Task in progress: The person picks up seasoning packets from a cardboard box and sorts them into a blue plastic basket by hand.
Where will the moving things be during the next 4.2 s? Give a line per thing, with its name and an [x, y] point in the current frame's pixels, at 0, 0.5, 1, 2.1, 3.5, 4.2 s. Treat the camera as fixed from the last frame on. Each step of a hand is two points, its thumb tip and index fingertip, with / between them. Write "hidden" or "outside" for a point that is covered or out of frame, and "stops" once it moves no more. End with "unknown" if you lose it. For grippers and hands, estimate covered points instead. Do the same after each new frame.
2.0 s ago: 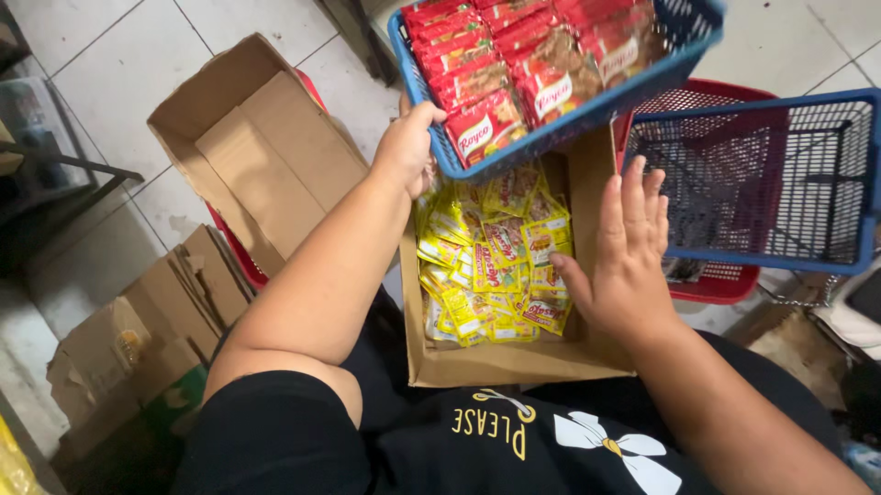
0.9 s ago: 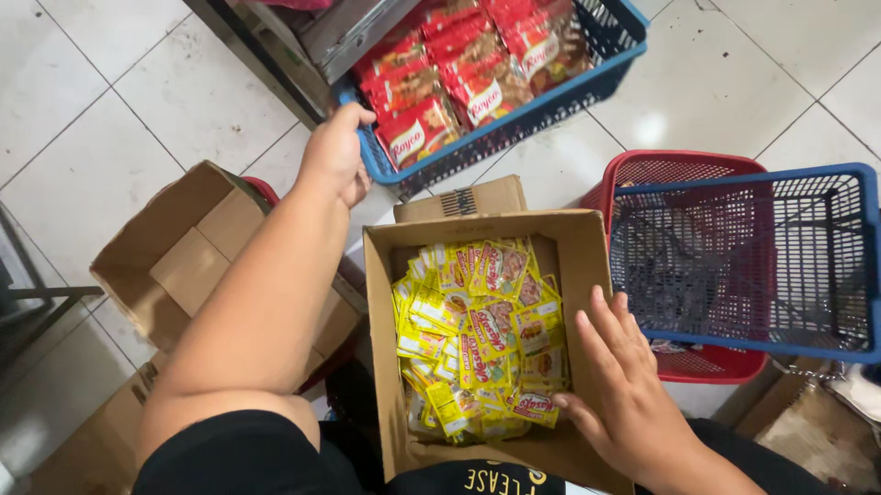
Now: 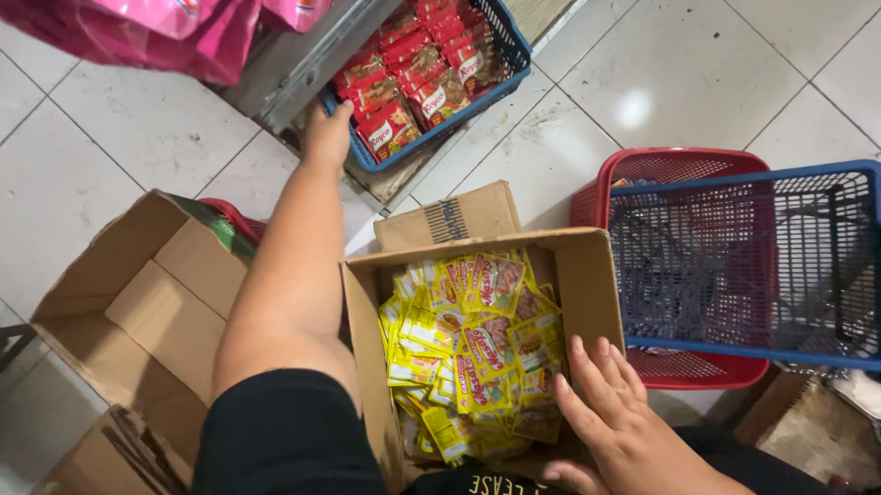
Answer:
cardboard box of yellow packets: [482, 360] [456, 333] [477, 376] [484, 476] [458, 486] [449, 480]
left hand: [350, 105]/[329, 89] [378, 334]/[320, 284] [389, 416]/[346, 351] [395, 448]/[348, 389] [394, 451]/[342, 392] [396, 456]/[346, 395]
right hand: [549, 472]/[562, 378] [529, 480]/[497, 402] [546, 458]/[525, 395] [431, 400]/[394, 329] [493, 313]/[515, 272] [467, 338]/[470, 314]

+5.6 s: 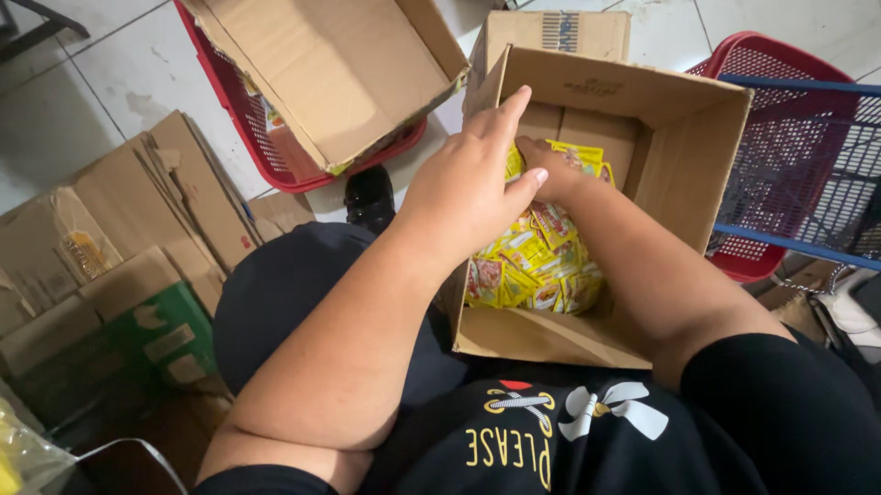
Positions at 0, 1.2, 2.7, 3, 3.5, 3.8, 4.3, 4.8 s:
right hand: [496, 195]/[507, 149] [550, 279]/[530, 234] [575, 265]/[569, 252] [519, 276]/[503, 235] [489, 244]/[481, 222] [516, 209]/[520, 188] [569, 185]/[562, 172] [563, 212]/[545, 187]

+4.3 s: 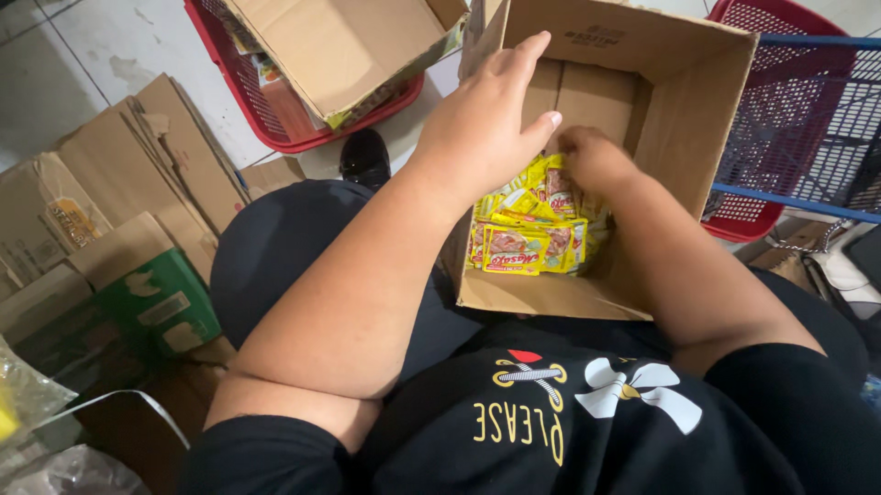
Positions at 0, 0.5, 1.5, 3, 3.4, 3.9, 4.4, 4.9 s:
cardboard box of yellow packets: [596, 158] [597, 162] [598, 164] [613, 155] [609, 166] [578, 285] stops
blue plastic sorting basket: [809, 127] [809, 127] [809, 127] [807, 122] [838, 117] outside [687, 102] [657, 118]
left hand: [552, 118]/[538, 33] [551, 123]/[536, 35] [553, 123]/[540, 40] [659, 323]/[729, 267] [665, 300]/[721, 231] [670, 164]/[673, 27] [513, 95]/outside [500, 101]/[454, 1]
right hand: [568, 153]/[562, 141] [562, 181]/[544, 156] [530, 206]/[523, 169] [716, 216]/[739, 191] [803, 184]/[821, 167] [858, 174]/outside [637, 257]/[675, 212] [589, 280]/[592, 240]

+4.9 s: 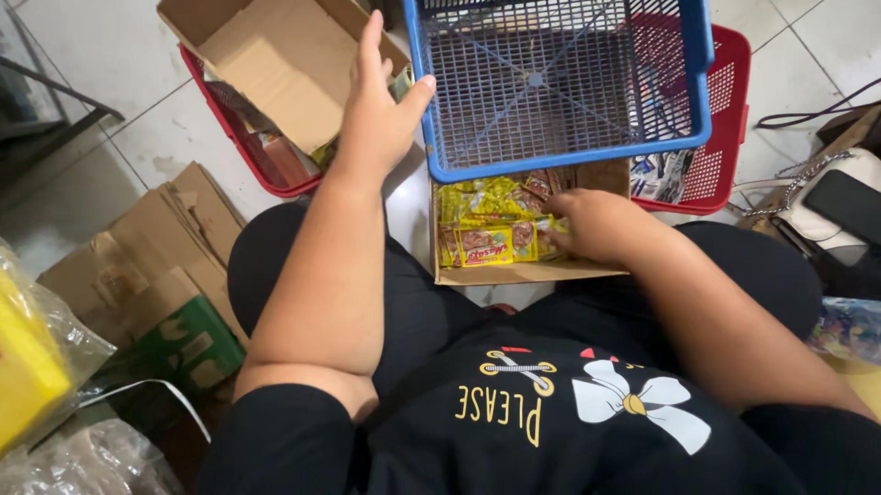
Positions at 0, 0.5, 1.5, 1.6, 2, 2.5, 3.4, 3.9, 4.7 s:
blue plastic sorting basket: [553, 76] [549, 85] [542, 89] [542, 88] [549, 52] stops
bunch of yellow Masako packets: hidden hidden [495, 239] [495, 236] [534, 238] [590, 95] [581, 127] [579, 128] [801, 36]
left hand: [428, 84]/[375, 14] [436, 111]/[383, 33] [415, 92]/[362, 10] [422, 76]/outside [491, 87]/[492, 21] [573, 168]/[565, 90] [564, 191]/[564, 129] [558, 207]/[541, 138] [537, 239]/[585, 185]
right hand: [551, 238]/[548, 204] [487, 258]/[489, 211] [498, 267]/[488, 241] [504, 265]/[492, 241] [577, 257]/[585, 224] [613, 116]/[634, 48] [603, 142]/[648, 50] [598, 138]/[637, 62] [829, 63]/[832, 20]

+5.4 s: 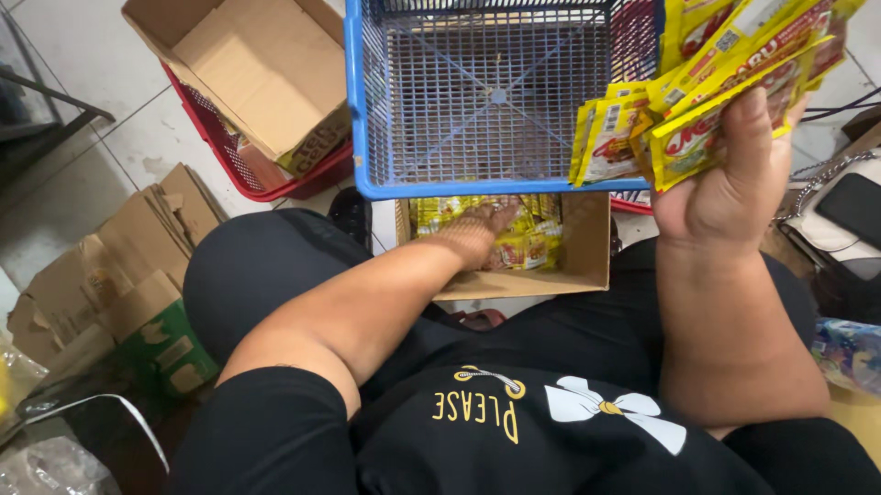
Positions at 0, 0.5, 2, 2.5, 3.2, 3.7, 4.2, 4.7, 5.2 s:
blue plastic sorting basket: [504, 85] [504, 85] [504, 85] [504, 85] [504, 85] [504, 85] [504, 85] [523, 75] [515, 81]
bunch of yellow Masako packets: [723, 89] [673, 90] [491, 128] [476, 124] outside outside outside outside outside
yellow Masako packet: hidden hidden [515, 179] [546, 165] [467, 6] [419, 3] outside stops
left hand: [492, 264]/[514, 207] [577, 313]/[565, 189] [493, 181]/[491, 104] [485, 179]/[490, 117] outside outside outside outside outside
right hand: [752, 98]/[763, 43] [691, 139]/[761, 46] [541, 178]/[583, 106] [575, 154]/[594, 121] [495, 28]/[500, 20] [450, 8]/outside [431, 109]/[434, 73] [511, 201]/[481, 171] [497, 197]/[476, 177]

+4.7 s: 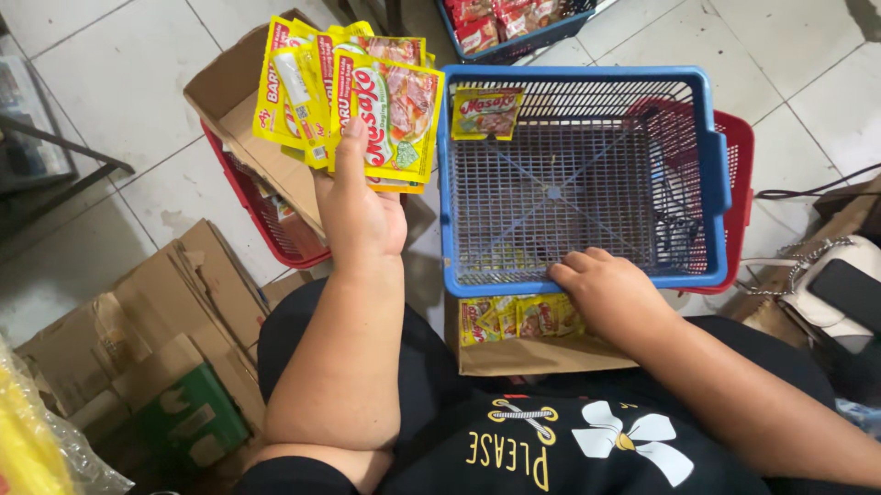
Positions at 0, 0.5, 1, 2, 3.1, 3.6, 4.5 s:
bunch of yellow Masako packets: [351, 103] [355, 106] [355, 105] [456, 124] [352, 100] [368, 106] [364, 102]
yellow Masako packet: [388, 117] [394, 120] [394, 120] [490, 155] [506, 132] [500, 126] [479, 133]
yellow Masako packet: hidden hidden hidden hidden [388, 99] [404, 106] [523, 97]
left hand: [353, 128]/[336, 96] [358, 127]/[340, 102] [359, 128]/[340, 102] [456, 151]/[449, 111] [336, 126]/[332, 98] [351, 130]/[351, 105] [369, 124]/[356, 98]
right hand: [583, 301]/[553, 272] [569, 297]/[548, 277] [580, 301]/[556, 275] [562, 259]/[575, 221] [534, 137]/[539, 136] [513, 135]/[523, 126] [547, 110]/[550, 100]

